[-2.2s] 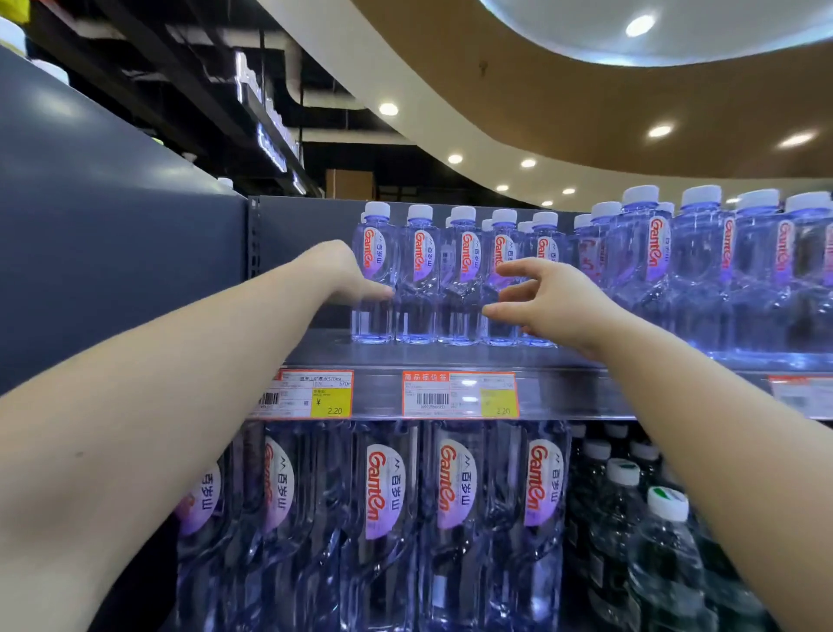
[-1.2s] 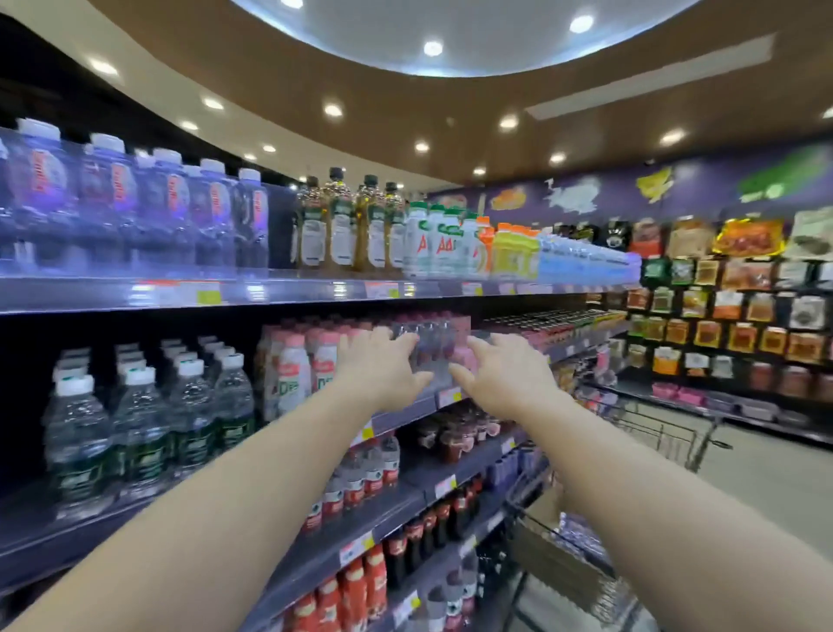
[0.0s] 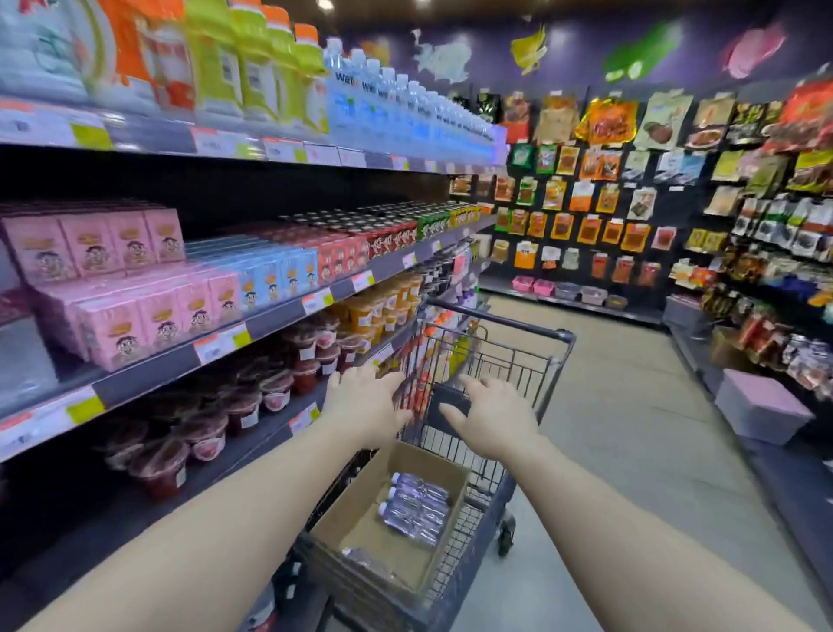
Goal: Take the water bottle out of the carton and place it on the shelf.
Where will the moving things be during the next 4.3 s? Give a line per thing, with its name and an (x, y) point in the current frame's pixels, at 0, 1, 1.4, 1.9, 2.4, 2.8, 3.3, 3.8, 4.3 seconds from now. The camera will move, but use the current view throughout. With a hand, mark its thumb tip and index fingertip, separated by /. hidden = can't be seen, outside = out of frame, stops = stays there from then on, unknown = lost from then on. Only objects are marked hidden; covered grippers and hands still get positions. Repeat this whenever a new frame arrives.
small Ganten water bottle: (407, 526) (407, 526) (407, 526) (405, 525) (401, 543) (379, 524) (372, 537) (370, 519) (325, 480)
small Ganten water bottle: (415, 510) (415, 510) (415, 510) (415, 510) (415, 510) (415, 510) (409, 527) (400, 505) (346, 452)
left hand: (414, 406)/(401, 369) (388, 473)/(373, 455) (388, 494)/(366, 483) (388, 522)/(367, 513) (378, 532)/(356, 524) (390, 507)/(379, 509) (386, 519)/(366, 519) (388, 495)/(362, 505) (345, 461)/(324, 468)
right hand: (440, 400)/(462, 370) (429, 453)/(432, 444) (424, 485)/(423, 477) (413, 518)/(409, 510) (401, 537)/(406, 534) (393, 505)/(386, 505) (408, 522)/(414, 504) (406, 504)/(402, 499) (360, 463)/(344, 458)

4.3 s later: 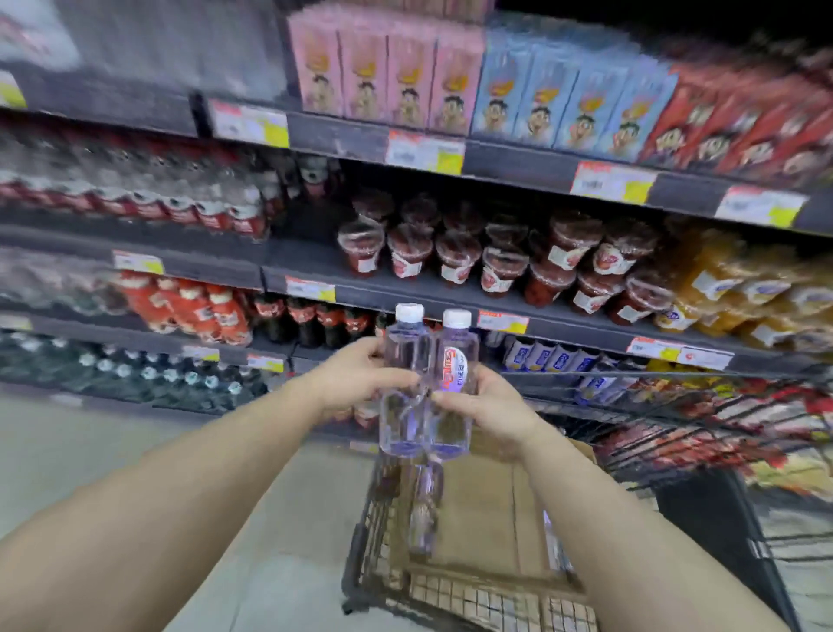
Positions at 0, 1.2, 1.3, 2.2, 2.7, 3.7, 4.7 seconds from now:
small Ganten water bottle: (406, 381) outside outside outside outside outside hidden
small Ganten water bottle: (453, 384) outside outside outside outside outside outside
left hand: (414, 385)/(405, 368) outside outside outside outside outside outside
right hand: (434, 407)/(438, 386) outside outside outside outside outside outside

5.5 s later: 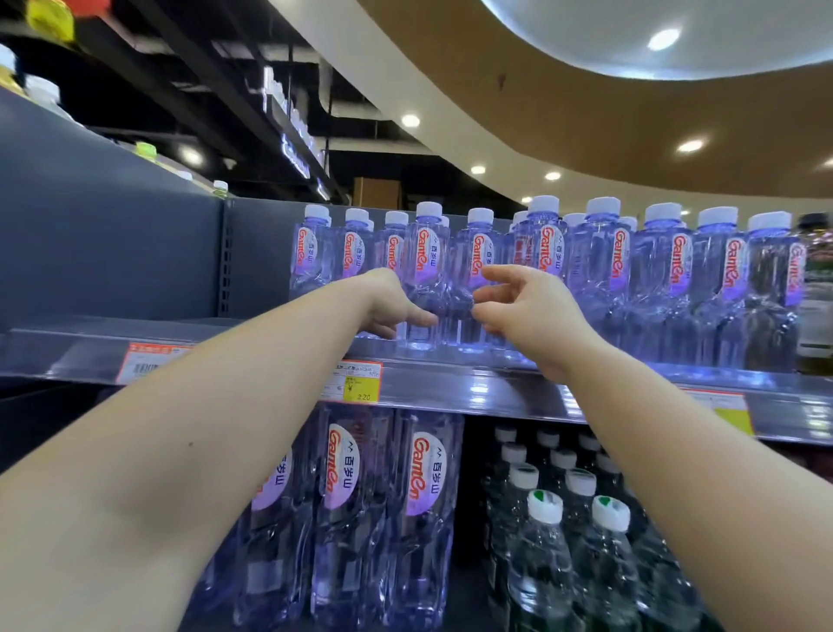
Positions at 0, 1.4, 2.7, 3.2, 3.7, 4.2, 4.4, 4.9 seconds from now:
left hand: (439, 314)/(402, 307) (811, 464)/(698, 422) outside outside outside outside outside outside
right hand: (475, 309)/(480, 270) outside unknown

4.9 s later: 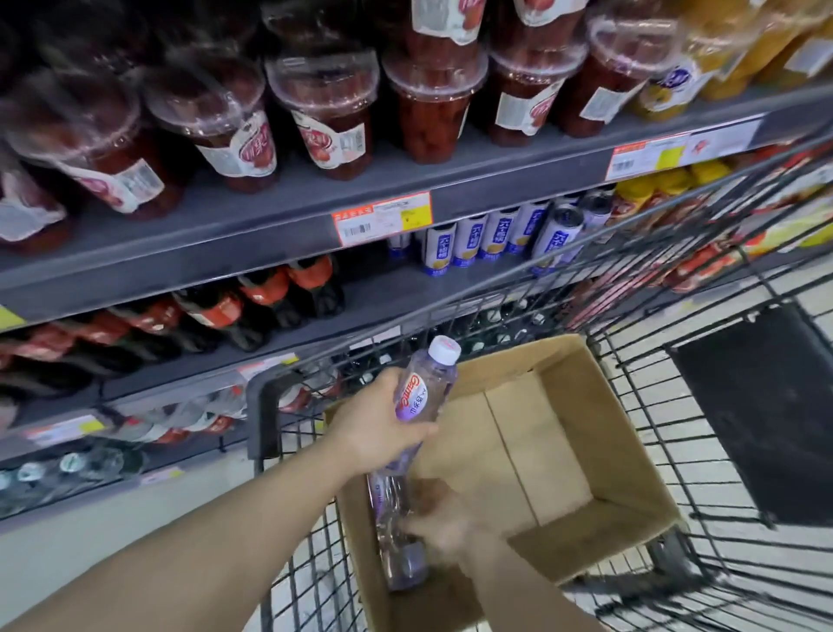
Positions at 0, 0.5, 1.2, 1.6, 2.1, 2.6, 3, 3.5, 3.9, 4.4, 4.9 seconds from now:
small Ganten water bottle: (415, 407) (387, 393) outside hidden hidden hidden hidden hidden hidden hidden hidden
small Ganten water bottle: (396, 519) (426, 503) (224, 598) hidden hidden hidden hidden hidden hidden hidden hidden
left hand: (439, 429)/(414, 386) (407, 427)/(381, 379) unknown
right hand: (388, 535)/(403, 510) (402, 524)/(422, 502) outside/(127, 606) unknown

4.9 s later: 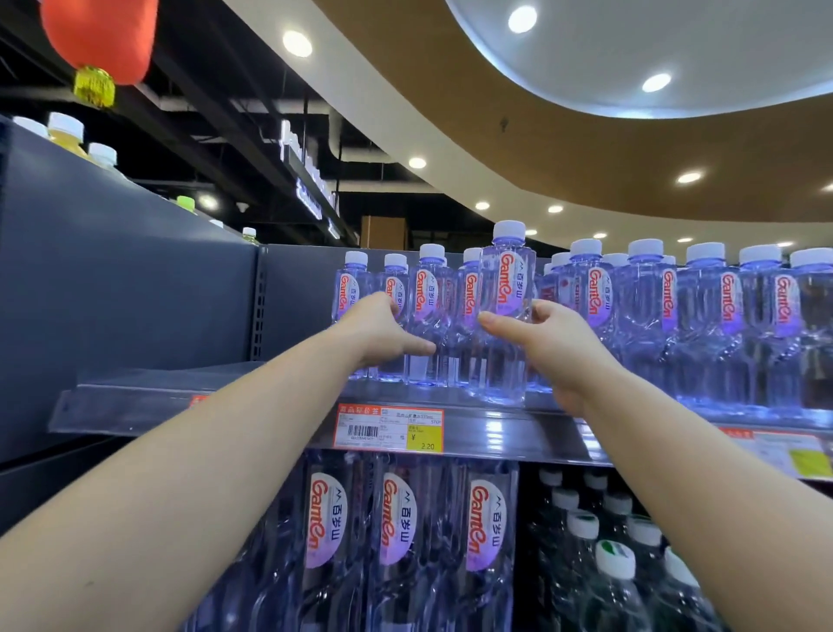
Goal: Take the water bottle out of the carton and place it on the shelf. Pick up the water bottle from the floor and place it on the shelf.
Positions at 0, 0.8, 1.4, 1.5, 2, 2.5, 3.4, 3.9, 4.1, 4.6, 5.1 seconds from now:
small Ganten water bottle: (505, 314) (379, 310) (384, 312) (383, 311) (361, 311) stops
left hand: (437, 346)/(398, 310) (393, 350)/(360, 333) (393, 349)/(361, 320) (392, 350)/(360, 322) (246, 390)/(218, 356) unknown
right hand: (479, 313)/(489, 310) (460, 343)/(473, 324) (456, 353)/(467, 328) (453, 354)/(467, 329) (335, 382)/(329, 347) unknown

